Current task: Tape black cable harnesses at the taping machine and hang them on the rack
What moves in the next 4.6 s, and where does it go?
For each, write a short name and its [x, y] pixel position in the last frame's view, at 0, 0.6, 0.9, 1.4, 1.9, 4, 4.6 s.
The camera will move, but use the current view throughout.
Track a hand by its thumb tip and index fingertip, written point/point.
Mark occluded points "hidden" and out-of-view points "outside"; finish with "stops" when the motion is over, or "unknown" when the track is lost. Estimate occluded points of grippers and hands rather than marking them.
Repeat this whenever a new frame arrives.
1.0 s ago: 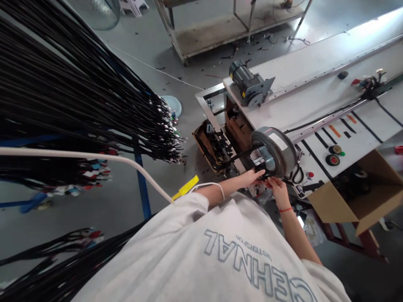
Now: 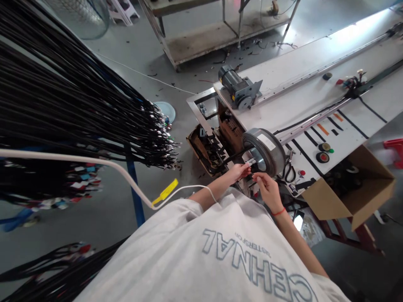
black cable harness: [300, 123] [309, 122] [310, 123] [299, 123] [293, 122] [300, 130] [301, 128]
left hand: [252, 162]/[251, 170] [254, 163]/[249, 165] [254, 165]/[247, 165] [247, 160]/[245, 162] [239, 161]/[240, 164] [225, 180]/[221, 183] [243, 166]/[240, 174]
right hand: [258, 177]/[253, 176] [253, 181]/[248, 166] [261, 182]/[254, 178] [248, 161]/[250, 164] [249, 164]/[250, 170] [307, 169]/[314, 175] [306, 172]/[309, 185]

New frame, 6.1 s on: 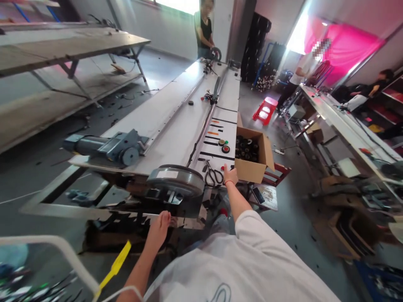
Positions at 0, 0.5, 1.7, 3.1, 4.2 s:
left hand: [169, 212]/[170, 221] [176, 219]/[172, 227] [170, 207]/[172, 218] [168, 217]/[169, 222] [166, 245]/[164, 252]

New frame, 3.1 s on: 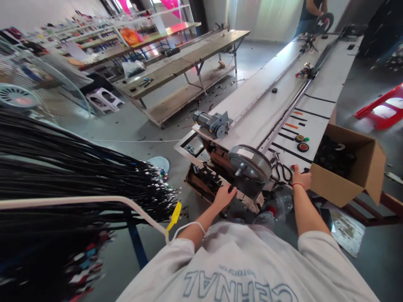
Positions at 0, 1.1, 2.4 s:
left hand: [235, 188]/[234, 192] [228, 207]/[225, 211] [230, 193]/[230, 201]

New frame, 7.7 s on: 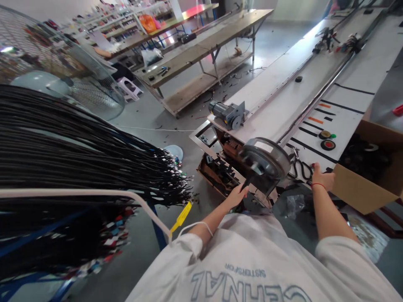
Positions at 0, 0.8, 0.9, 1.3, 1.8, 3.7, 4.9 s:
black cable harness: [298, 123] [295, 121] [295, 120] [296, 120] [295, 122] [299, 115] [292, 120]
black-handled scissors: [299, 166] [299, 166] [299, 166] [299, 166] [299, 166] [299, 166] [272, 197]
left hand: [249, 186]/[247, 194] [250, 179]/[250, 184] [250, 180]/[250, 185] [244, 192]/[245, 197] [248, 178]/[250, 184] [261, 166]/[259, 171] [244, 162]/[243, 162]

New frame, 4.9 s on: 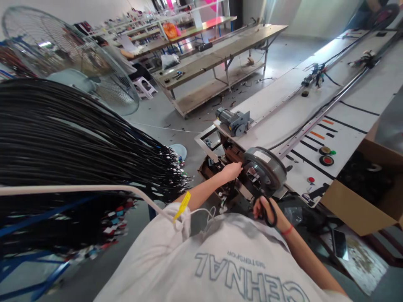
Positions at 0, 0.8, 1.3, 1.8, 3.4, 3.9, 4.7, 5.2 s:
black cable harness: [293, 134] [286, 150] [260, 166] [245, 179] [175, 234] [23, 258] hidden outside
black-handled scissors: [264, 206] [297, 177] [297, 177] [297, 177] hidden hidden hidden hidden
left hand: [243, 170]/[242, 169] [223, 202]/[232, 189] [210, 191]/[212, 192] [241, 181]/[244, 187] [146, 241]/[172, 246] unknown
right hand: [262, 193]/[260, 207] [247, 172]/[244, 180] [211, 214]/[213, 215] [233, 188]/[232, 191] unknown

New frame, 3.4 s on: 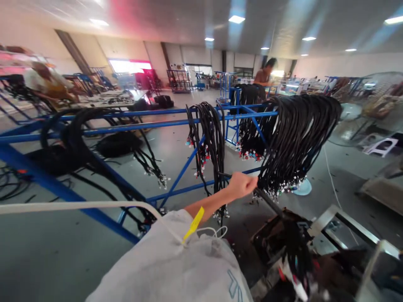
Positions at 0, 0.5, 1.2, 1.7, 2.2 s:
black cable harness: [257, 190] [268, 143] [211, 123] [219, 127] [209, 131]
bundle of black cable harnesses: [211, 138] [211, 138] [211, 138] [217, 131] [208, 138]
left hand: [258, 176]/[249, 189] [260, 108]/[268, 128] [210, 133]/[213, 133] [222, 174]/[223, 165] [214, 178]/[214, 174]

